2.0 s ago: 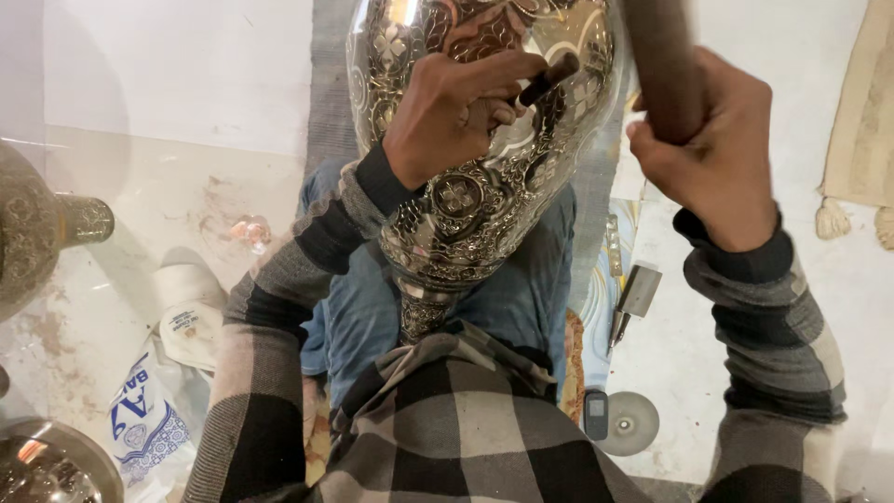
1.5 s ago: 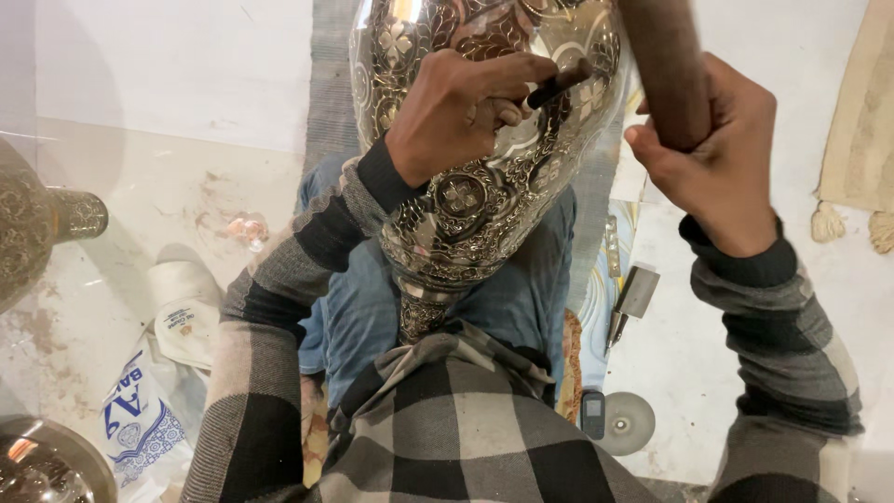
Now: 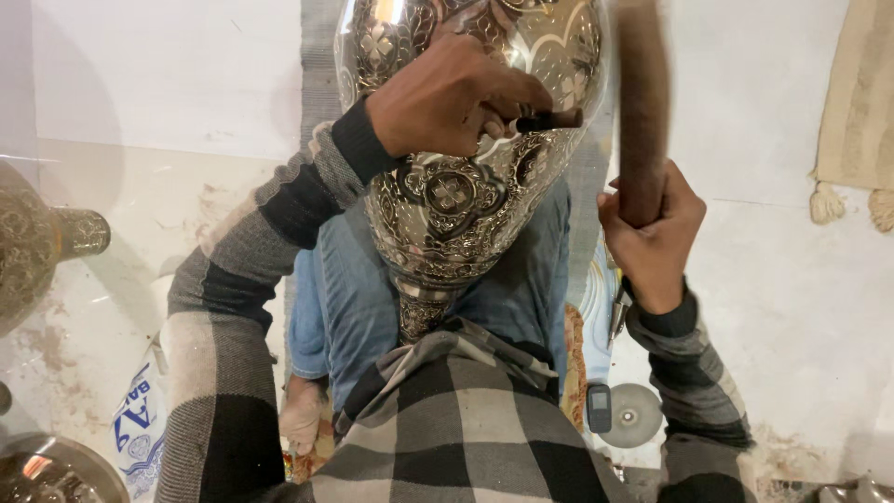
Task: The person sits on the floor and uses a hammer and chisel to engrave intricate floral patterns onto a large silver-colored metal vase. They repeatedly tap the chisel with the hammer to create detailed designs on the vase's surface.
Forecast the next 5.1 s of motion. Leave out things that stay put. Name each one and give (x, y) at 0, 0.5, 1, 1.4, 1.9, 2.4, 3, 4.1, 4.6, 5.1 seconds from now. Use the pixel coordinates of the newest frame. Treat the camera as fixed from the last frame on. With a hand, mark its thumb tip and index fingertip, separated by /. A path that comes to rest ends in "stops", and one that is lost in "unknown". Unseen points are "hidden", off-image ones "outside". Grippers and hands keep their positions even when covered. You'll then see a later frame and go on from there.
small dark metal chisel: (546, 122) (523, 33) (530, 60) (536, 57) (536, 55) (539, 55) (540, 58) (573, 86) (532, 48) (539, 42)
long wooden mallet stick: (643, 119) (638, 156) (628, 75) (633, 35) (665, 39) (630, 34) (655, 35) (702, 91) (690, 55) (662, 17)
left hand: (474, 102)/(549, 100) (507, 70)/(525, 3) (501, 75)/(528, 36) (490, 81)/(527, 32) (496, 74)/(522, 33) (505, 68)/(525, 33) (492, 78)/(532, 37) (509, 84)/(564, 66) (519, 63)/(525, 26) (516, 55)/(527, 20)
right hand: (605, 198)/(620, 189) (579, 224)/(595, 219) (631, 142)/(666, 114) (677, 87)/(687, 34) (636, 65)/(647, 17) (665, 83)/(658, 6) (662, 96)/(647, 11) (641, 144)/(665, 128) (654, 99)/(684, 81) (658, 39)/outside

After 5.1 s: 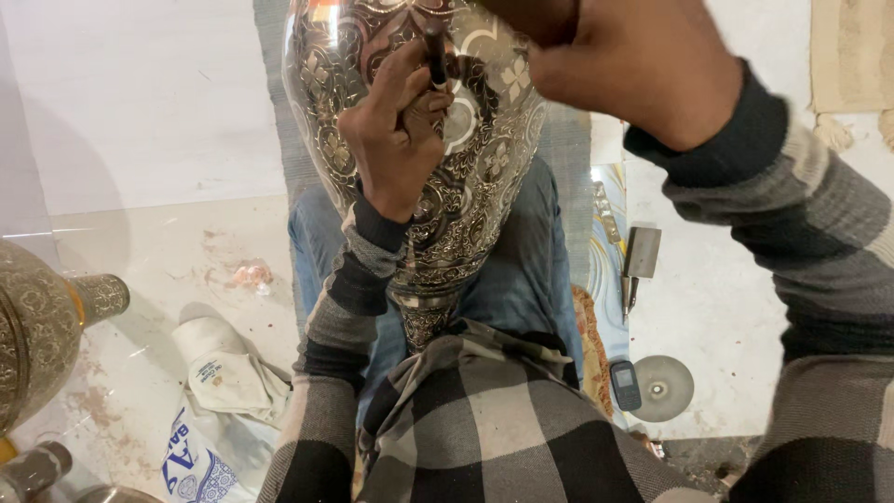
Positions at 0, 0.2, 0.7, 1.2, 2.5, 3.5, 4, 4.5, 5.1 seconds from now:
small dark metal chisel: (437, 57) (438, 54) (444, 51) (447, 58) (467, 59) (479, 135) (493, 153) (495, 148) (506, 144)
long wooden mallet stick: (534, 17) (506, 15) (532, 9) (510, 19) (575, 23) (535, 224) (559, 185) (619, 181) (566, 166)
left hand: (419, 74)/(419, 40) (418, 74)/(423, 37) (421, 75)/(426, 30) (420, 82)/(425, 30) (428, 94)/(453, 51) (438, 135)/(476, 116) (443, 129)/(488, 131) (432, 125)/(489, 126) (454, 126)/(500, 122)
right hand: (537, 38)/outside (532, 34)/outside (541, 29)/(539, 23) (554, 36)/(549, 33) (571, 29)/(597, 37) (491, 272)/(508, 249) (524, 236)/(543, 228) (526, 221)/(540, 211) (519, 229)/(537, 215)

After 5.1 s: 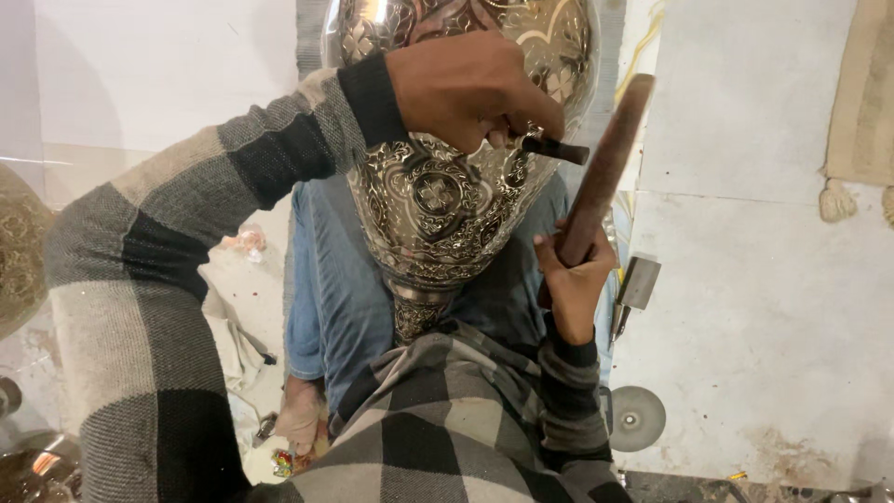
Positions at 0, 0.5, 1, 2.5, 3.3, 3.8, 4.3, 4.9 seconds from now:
small dark metal chisel: (552, 148) (550, 143) (551, 142) (541, 154) (554, 154) (553, 142) (551, 143) (571, 134)
long wooden mallet stick: (601, 182) (657, 178) (643, 171) (649, 192) (612, 195) (675, 212) (698, 226) (685, 177)
left hand: (501, 120)/(551, 124) (504, 121)/(556, 123) (505, 116)/(551, 124) (494, 123)/(531, 136) (514, 135)/(545, 137) (509, 122)/(558, 123) (500, 119)/(550, 123) (522, 115)/(570, 113)
right hand: (541, 236)/(561, 226) (577, 217)/(592, 219) (561, 219)/(575, 219) (547, 227)/(563, 225) (542, 234)/(559, 241) (553, 220)/(573, 225) (558, 222)/(581, 221) (573, 213)/(596, 206)

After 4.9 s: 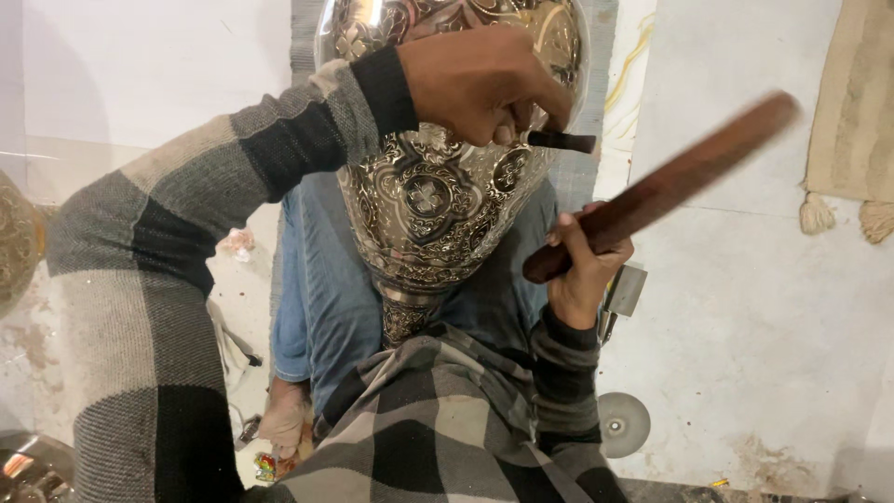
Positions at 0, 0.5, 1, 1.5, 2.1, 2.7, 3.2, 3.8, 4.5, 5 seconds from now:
small dark metal chisel: (557, 141) (567, 139) (569, 141) (566, 146) (562, 151) (567, 143) (568, 124) (573, 116) (583, 113) (583, 118)
long wooden mallet stick: (666, 186) (726, 185) (639, 157) (690, 185) (698, 212) (633, 170) (684, 167) (622, 135) (652, 136) (698, 164)
left hand: (509, 121)/(556, 120) (518, 114)/(569, 115) (519, 111)/(572, 120) (516, 112)/(569, 123) (516, 116)/(570, 129) (522, 108)/(567, 118) (504, 107)/(564, 102) (505, 101)/(578, 90) (521, 100)/(590, 86) (525, 100)/(591, 95)
right hand: (558, 219)/(581, 212) (583, 206)/(603, 202) (576, 205)/(589, 204) (574, 205)/(591, 201) (573, 205)/(589, 206) (565, 201)/(582, 204) (580, 197)/(597, 199) (569, 195)/(586, 186) (600, 187)/(613, 188) (596, 198)/(610, 195)

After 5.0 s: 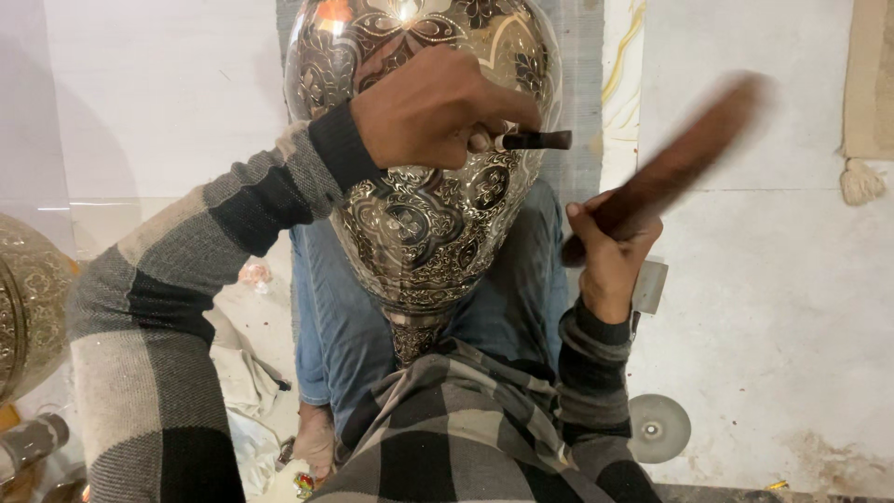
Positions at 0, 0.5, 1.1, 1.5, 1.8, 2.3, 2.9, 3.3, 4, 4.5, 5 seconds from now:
small dark metal chisel: (534, 140) (533, 145) (526, 148) (522, 149) (521, 149) (245, 59) (286, 262) (274, 266) (248, 275) (470, 81) (499, 111)
long wooden mallet stick: (673, 168) (594, 168) (588, 173) (585, 176) (696, 199) (564, 237) (522, 246) (520, 255) (499, 294) (557, 270) (573, 183)
left hand: (474, 128)/(536, 117) (481, 129)/(537, 120) (473, 130)/(528, 126) (461, 133)/(519, 127) (455, 140)/(513, 124) (272, 107)/(282, 73) (309, 240)/(282, 252) (297, 261)/(249, 223) (273, 267)/(273, 272) (439, 107)/(475, 47) (443, 104)/(492, 82)
right hand: (572, 212)/(585, 207) (571, 216)/(581, 215) (566, 226)/(575, 226) (565, 217)/(579, 220) (572, 217)/(590, 213) (514, 255)/(522, 252) (497, 248)/(488, 250) (489, 254)/(484, 255) (455, 326)/(470, 319) (500, 311)/(518, 297) (540, 266)/(561, 255)

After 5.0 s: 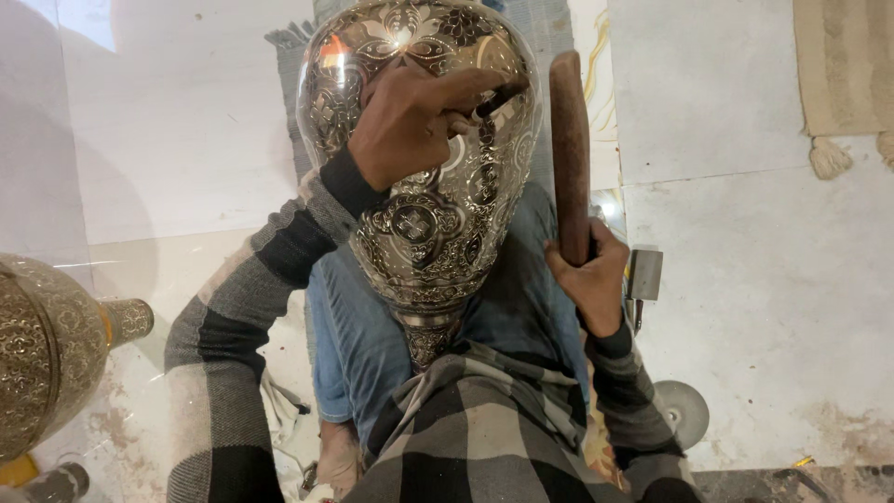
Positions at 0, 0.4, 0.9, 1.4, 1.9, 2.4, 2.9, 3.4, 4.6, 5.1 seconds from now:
small dark metal chisel: (499, 99) (495, 94) (498, 91) (500, 91) (497, 96) (495, 95) (426, 46) (375, 93) (378, 86) (386, 85)
long wooden mallet stick: (570, 165) (611, 105) (583, 73) (556, 70) (554, 74) (572, 56) (593, 75) (517, 106) (401, 44) (457, 35)
left hand: (449, 100)/(491, 74) (443, 109)/(489, 73) (449, 108)/(493, 69) (454, 108)/(497, 71) (454, 103)/(495, 77) (443, 110)/(486, 76) (430, 101)/(429, 43) (369, 107)/(356, 66) (359, 106)/(368, 66) (365, 114)/(374, 67)
right hand: (549, 244)/(566, 233) (597, 185)/(613, 168) (584, 157)/(597, 129) (580, 157)/(593, 130) (582, 157)/(598, 134) (580, 136)/(597, 112) (567, 153)/(582, 135) (532, 204)/(556, 170) (481, 108)/(482, 54) (506, 123)/(511, 79)

